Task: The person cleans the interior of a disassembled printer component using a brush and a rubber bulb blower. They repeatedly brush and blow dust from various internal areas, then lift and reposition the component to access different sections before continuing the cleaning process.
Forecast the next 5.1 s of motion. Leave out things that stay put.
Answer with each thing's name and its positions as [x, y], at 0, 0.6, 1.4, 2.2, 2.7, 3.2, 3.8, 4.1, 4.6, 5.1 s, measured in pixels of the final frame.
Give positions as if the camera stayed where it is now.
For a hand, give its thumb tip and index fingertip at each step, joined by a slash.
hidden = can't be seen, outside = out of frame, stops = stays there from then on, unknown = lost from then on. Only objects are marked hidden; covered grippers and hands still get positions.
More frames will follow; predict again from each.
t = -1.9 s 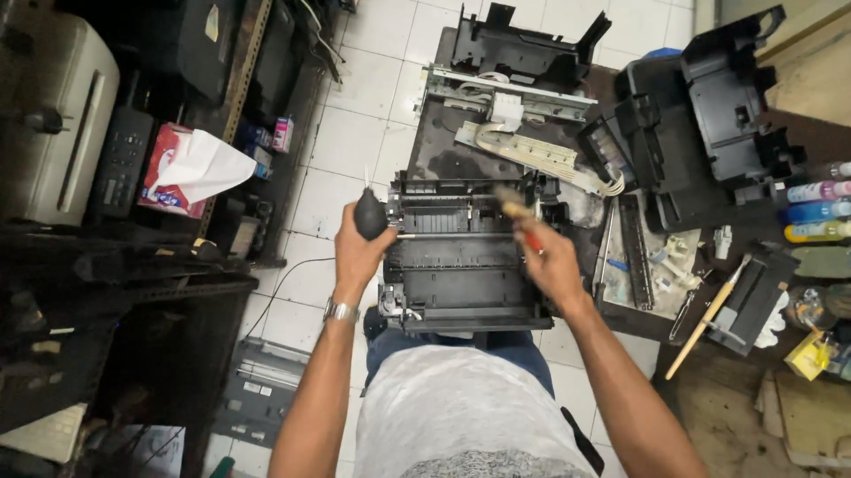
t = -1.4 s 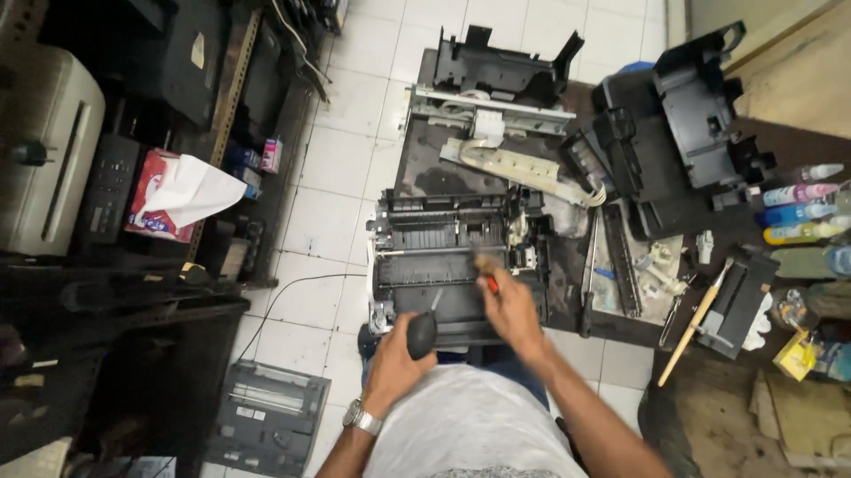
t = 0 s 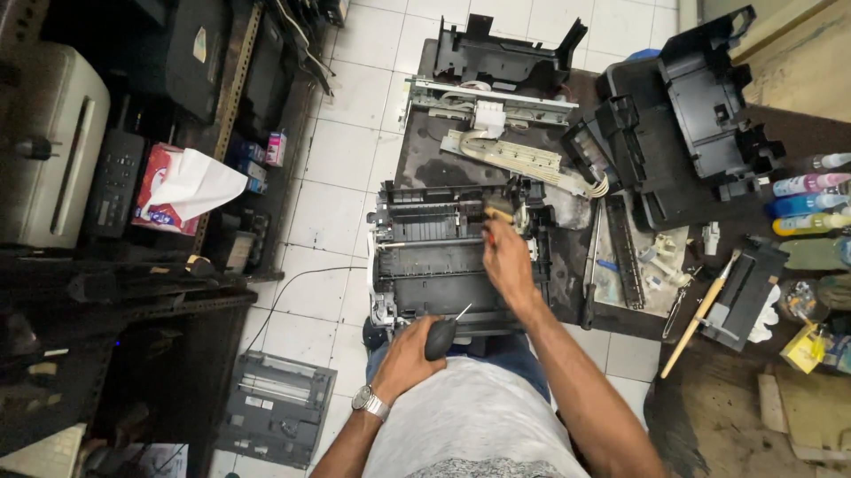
red-handled paintbrush: [497, 215] [502, 194] [499, 208] [483, 215] [467, 208] [415, 219] [421, 196] [405, 214] [416, 182] [409, 203]
right hand: [486, 235]/[483, 230] [493, 237]/[493, 232] [496, 239]/[491, 222] [483, 232]/[476, 218] [458, 234]/[453, 217] [407, 248]/[402, 231] [427, 214]/[427, 199] [419, 216]/[411, 215] [455, 190]/[436, 185] [441, 198]/[424, 200]

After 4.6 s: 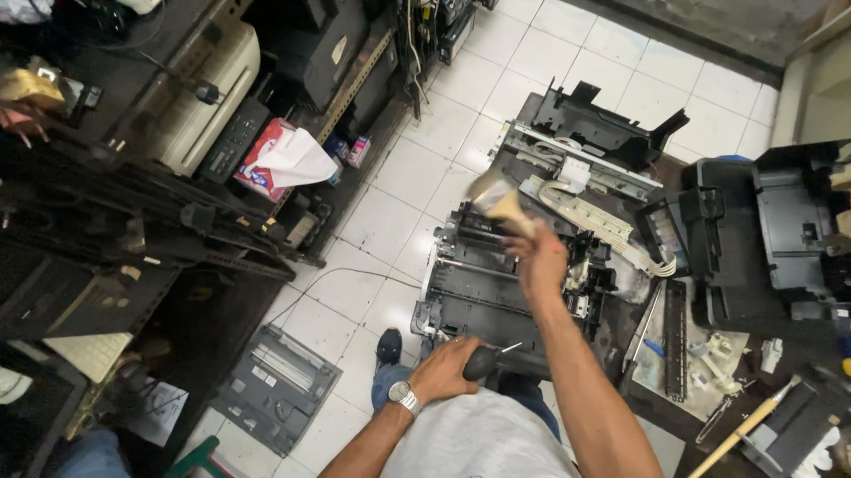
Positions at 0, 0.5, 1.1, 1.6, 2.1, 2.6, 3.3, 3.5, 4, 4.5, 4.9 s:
red-handled paintbrush: [505, 207] [491, 225] [509, 238] [515, 281] [522, 286] [461, 281] [504, 283] [470, 285] [569, 304] [506, 301] [553, 298]
right hand: [539, 224]/[522, 215] [522, 228]/[506, 226] [535, 244]/[526, 241] [513, 284]/[512, 279] [528, 288]/[524, 284] [467, 287]/[461, 278] [510, 289]/[508, 282] [477, 298]/[475, 287] [578, 318]/[573, 307] [502, 313]/[499, 305] [547, 310]/[549, 305]

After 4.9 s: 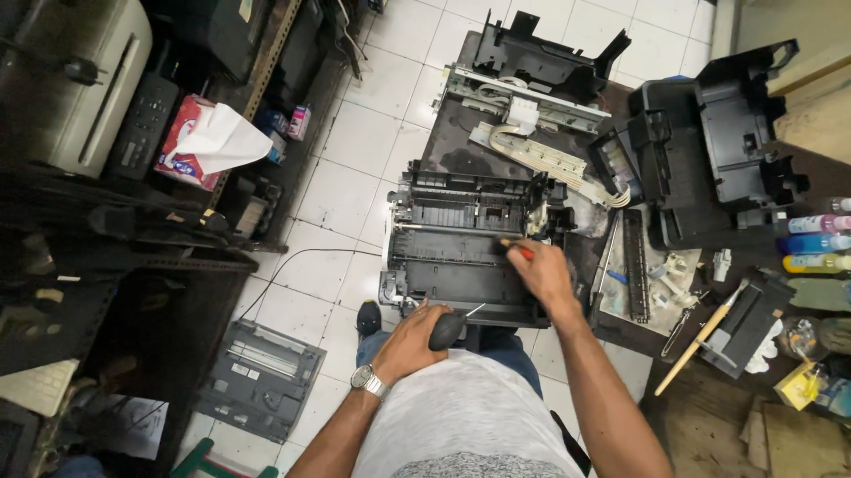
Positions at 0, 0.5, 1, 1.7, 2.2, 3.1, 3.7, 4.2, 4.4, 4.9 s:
red-handled paintbrush: [512, 247] [520, 254] [530, 253] [537, 251] [512, 242] [521, 265] [544, 258] [611, 291] [597, 279] [590, 274]
black rubber bulb blower: [447, 331] [448, 328] [447, 328] [445, 327] [440, 327] [436, 332] [421, 335] [454, 317] [486, 304] [544, 293]
left hand: [446, 352]/[452, 314] [447, 351]/[452, 316] [447, 352]/[451, 314] [446, 352]/[450, 313] [441, 352]/[443, 311] [436, 353]/[439, 315] [434, 353]/[430, 312] [476, 335]/[454, 300] [501, 325]/[486, 292] [553, 315]/[534, 270]
right hand: [507, 260]/[510, 254] [510, 270]/[513, 261] [522, 271]/[523, 260] [554, 250]/[543, 254] [508, 248]/[511, 251] [525, 268]/[518, 267] [549, 260]/[544, 260] [601, 305]/[609, 296] [576, 313]/[587, 292] [568, 293]/[564, 277]

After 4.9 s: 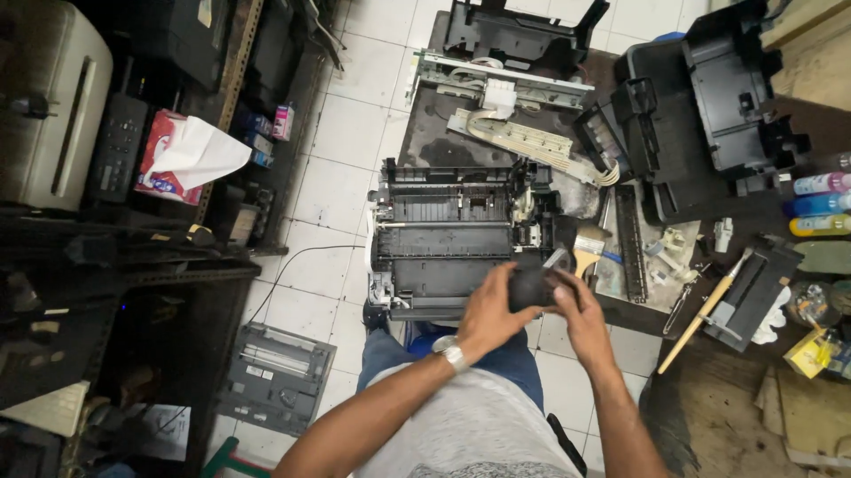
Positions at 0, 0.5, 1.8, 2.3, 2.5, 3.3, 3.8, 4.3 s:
black rubber bulb blower: [529, 288] [601, 288] [540, 310] [500, 265] [490, 259] [487, 301] [474, 305] [467, 309]
black printer chassis with rollers: [459, 242] [459, 242] [439, 234] [375, 225] [350, 214] [256, 146] [300, 150] [295, 145]
left hand: [538, 312]/[517, 265] [467, 209]/[463, 186] [422, 166]/[407, 163] [334, 161]/[323, 150] [305, 166]/[291, 145] [277, 160]/[202, 131] [336, 185]/[281, 154] [334, 193]/[263, 158]
right hand: [554, 287]/[552, 269] [575, 283]/[597, 289] [539, 290]/[532, 281] [495, 242]/[494, 244] [483, 237]/[478, 232] [477, 280]/[473, 272] [456, 286]/[454, 276] [446, 291]/[447, 279]

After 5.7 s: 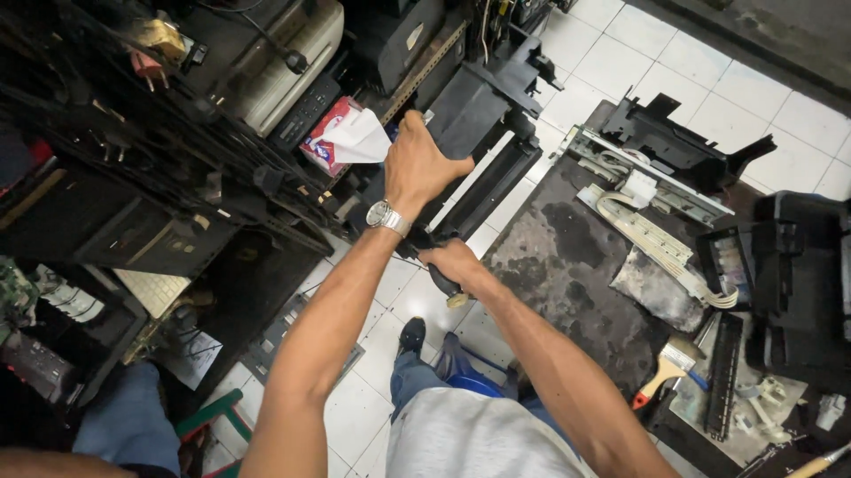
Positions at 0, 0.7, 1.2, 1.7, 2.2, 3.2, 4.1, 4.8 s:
black rubber bulb blower: [444, 278] [420, 275] [433, 264] [435, 271] [438, 278] [396, 267] [423, 240] [441, 235]
black printer chassis with rollers: [472, 146] [415, 184] [405, 210] [393, 225] [386, 216] [411, 211] [407, 224] [398, 225]
left hand: [478, 159]/[422, 123] [411, 160]/[366, 153] [398, 177]/[352, 171] [382, 187]/[341, 183] [379, 189]/[336, 180] [389, 182]/[352, 175] [394, 192]/[353, 179] [392, 197]/[350, 183]
right hand: [416, 262]/[428, 263] [398, 258]/[409, 264] [419, 242]/[428, 248] [425, 250]/[434, 257] [431, 255]/[439, 264] [372, 239]/[375, 248] [409, 213]/[418, 225] [429, 208]/[437, 218]

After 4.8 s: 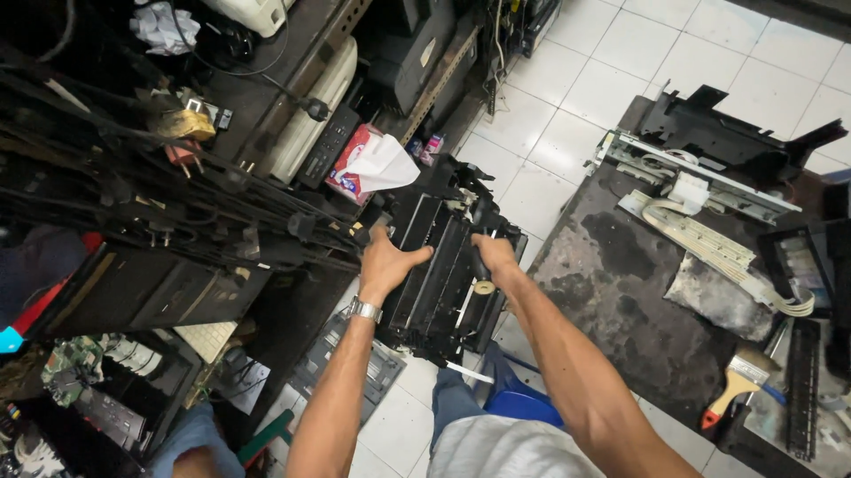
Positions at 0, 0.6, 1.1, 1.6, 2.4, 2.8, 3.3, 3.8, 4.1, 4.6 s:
black rubber bulb blower: [481, 267] [466, 285] [460, 281] [459, 279] [454, 277] [459, 284] [438, 346] [426, 354] [434, 356] [433, 347]
black printer chassis with rollers: [441, 272] [447, 277] [447, 281] [449, 286] [447, 288] [441, 283] [436, 258] [447, 242] [447, 244] [454, 233]
left hand: [433, 247]/[387, 232] [418, 244]/[381, 234] [423, 252]/[388, 239] [428, 254]/[391, 241] [424, 253]/[393, 242] [424, 251]/[391, 242] [407, 233]/[372, 225] [415, 224]/[375, 213] [414, 230]/[373, 214] [417, 228]/[376, 206]
right hand: [467, 241]/[475, 248] [446, 266]/[453, 269] [434, 264]/[442, 266] [433, 259]/[438, 262] [427, 255]/[435, 259] [428, 261]/[433, 268] [404, 333]/[415, 333] [392, 340]/[408, 343] [391, 344]/[410, 335] [393, 337]/[407, 340]

